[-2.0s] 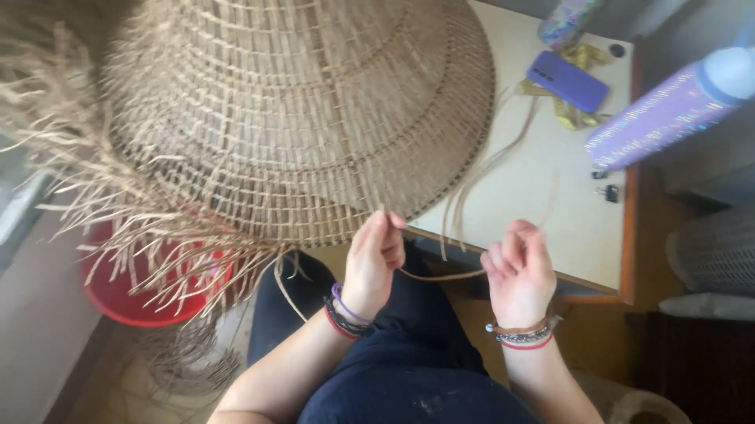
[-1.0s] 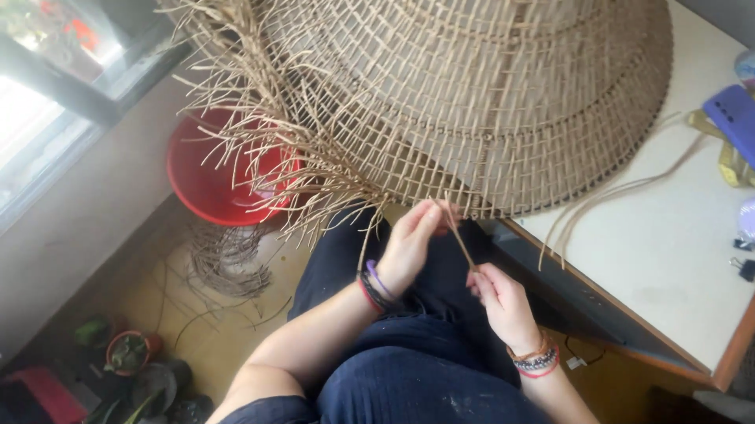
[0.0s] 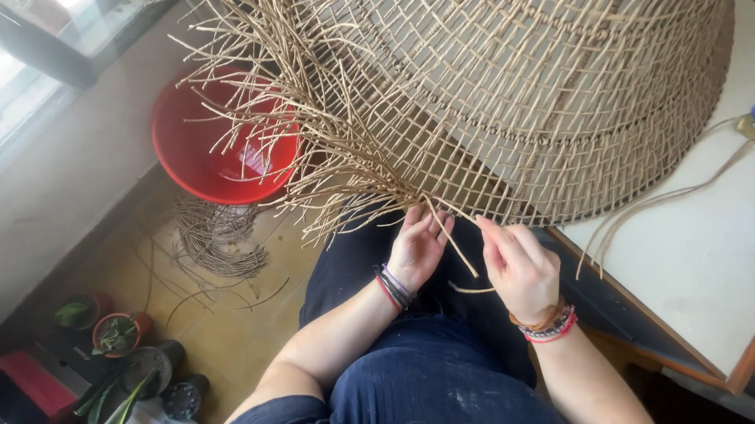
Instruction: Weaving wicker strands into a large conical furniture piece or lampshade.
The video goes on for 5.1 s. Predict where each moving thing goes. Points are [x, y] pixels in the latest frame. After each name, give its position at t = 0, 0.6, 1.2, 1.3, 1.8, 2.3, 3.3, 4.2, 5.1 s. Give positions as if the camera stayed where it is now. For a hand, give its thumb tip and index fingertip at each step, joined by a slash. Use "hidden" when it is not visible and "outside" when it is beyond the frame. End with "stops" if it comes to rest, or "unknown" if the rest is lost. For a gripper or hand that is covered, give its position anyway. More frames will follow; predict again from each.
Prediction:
thin tan wicker strand: [465, 217] [461, 227] [432, 214] [430, 222] [433, 237] [431, 235] [424, 232] [405, 218] [433, 249]
left hand: [431, 219]/[421, 198] [443, 215]/[422, 180] [424, 199]/[424, 209] [420, 218]/[416, 237] [435, 226]/[437, 224] [433, 239]/[423, 238] [399, 229]/[411, 232] [404, 188]/[402, 216] [560, 296]/[570, 282]
right hand: [489, 232]/[479, 223] [482, 240]/[471, 231] [440, 210]/[451, 193] [443, 231]/[443, 223] [439, 240]/[441, 238] [440, 227]/[431, 227] [418, 266]/[409, 271] [447, 177]/[457, 137] [644, 249]/[643, 238]

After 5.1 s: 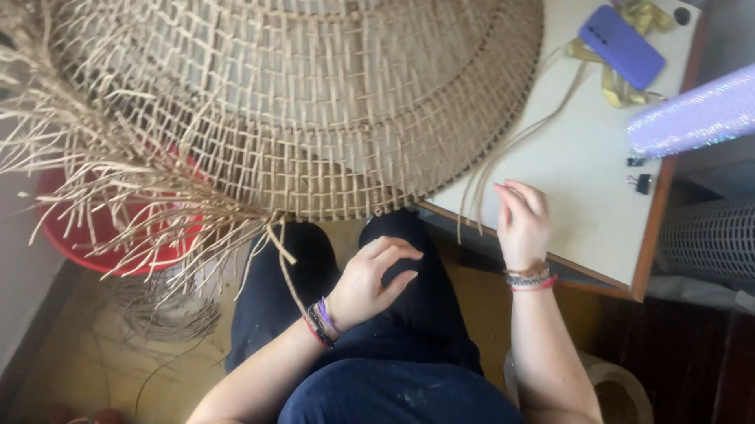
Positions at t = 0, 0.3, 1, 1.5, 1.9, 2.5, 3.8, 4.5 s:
thin tan wicker strand: [517, 140] [517, 140] [600, 245] [484, 279] [407, 291] [365, 276] [301, 227] [317, 265]
left hand: [415, 273]/[419, 256] [458, 264]/[463, 255] [471, 233]/[485, 246] [408, 211]/[436, 223] [384, 247]/[411, 244] [327, 254]/[352, 265] [317, 226]/[311, 233] [304, 275]/[308, 289]
right hand: [503, 195]/[496, 186] [505, 180]/[497, 175] [595, 223]/[584, 216] [568, 266]/[548, 263] [410, 277]/[404, 310] [391, 288]/[385, 300] [296, 231]/[294, 226] [300, 235]/[287, 250]

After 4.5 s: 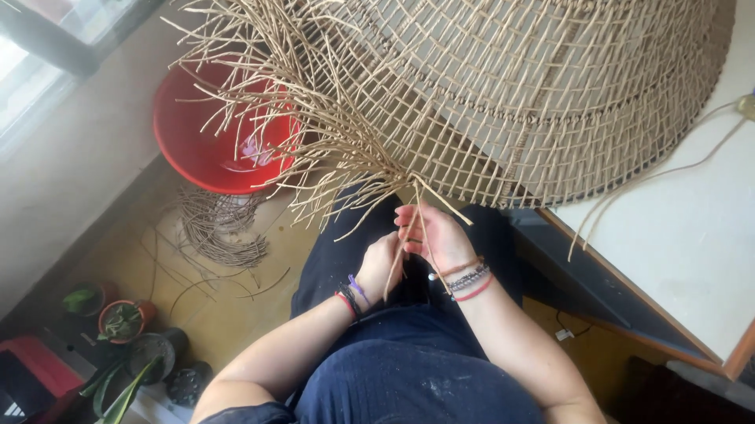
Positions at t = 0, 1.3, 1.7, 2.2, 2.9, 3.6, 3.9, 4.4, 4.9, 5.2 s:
thin tan wicker strand: [422, 236] [417, 226] [424, 222] [421, 212] [422, 212] [385, 204] [385, 193] [389, 231] stops
thin tan wicker strand: [658, 175] [658, 175] [658, 175] [658, 175] [658, 175] [658, 175] [658, 175] [658, 175] [678, 204] [684, 207]
left hand: [407, 240]/[404, 255] [416, 227]/[402, 238] [426, 199]/[430, 221] [407, 161]/[419, 183] [399, 189]/[412, 205] [380, 213]/[385, 231] [375, 174]/[379, 194] [454, 272]/[430, 226] [557, 266]/[570, 266] [580, 268]/[584, 289]
right hand: [420, 202]/[402, 212] [425, 227]/[428, 221] [432, 211]/[435, 222] [424, 215]/[430, 223] [421, 236]/[412, 238] [433, 158]/[451, 119] [436, 157]/[454, 118] [629, 214]/[618, 205] [626, 212]/[612, 214] [650, 255]/[646, 247]

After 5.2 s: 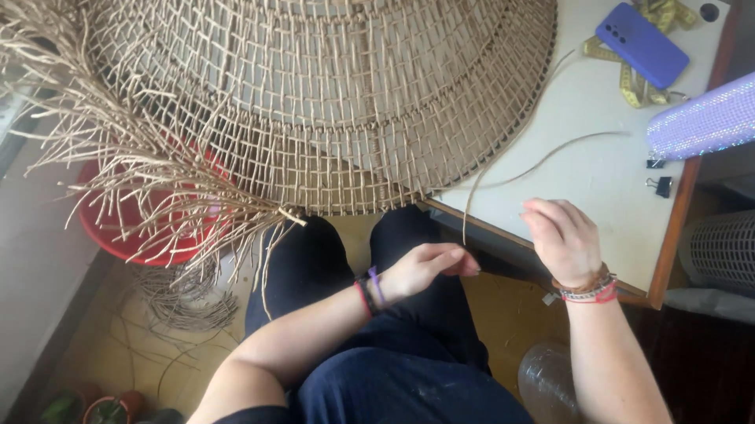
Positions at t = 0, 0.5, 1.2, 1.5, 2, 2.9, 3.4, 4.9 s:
thin tan wicker strand: [540, 163] [537, 177] [409, 302] [368, 282] [350, 276] [342, 228] [318, 230] [306, 240]
left hand: [463, 250]/[475, 268] [453, 254]/[464, 270] [327, 212]/[357, 213] [349, 258]/[383, 242] [332, 246]/[348, 273] [320, 229]/[316, 213] [329, 233]/[315, 206] [305, 256]/[305, 256]
right hand: [528, 217]/[521, 210] [486, 204]/[480, 195] [472, 282]/[475, 298] [385, 279]/[385, 291] [368, 288]/[366, 286] [347, 251]/[339, 245] [297, 252]/[297, 248] [331, 253]/[326, 244]

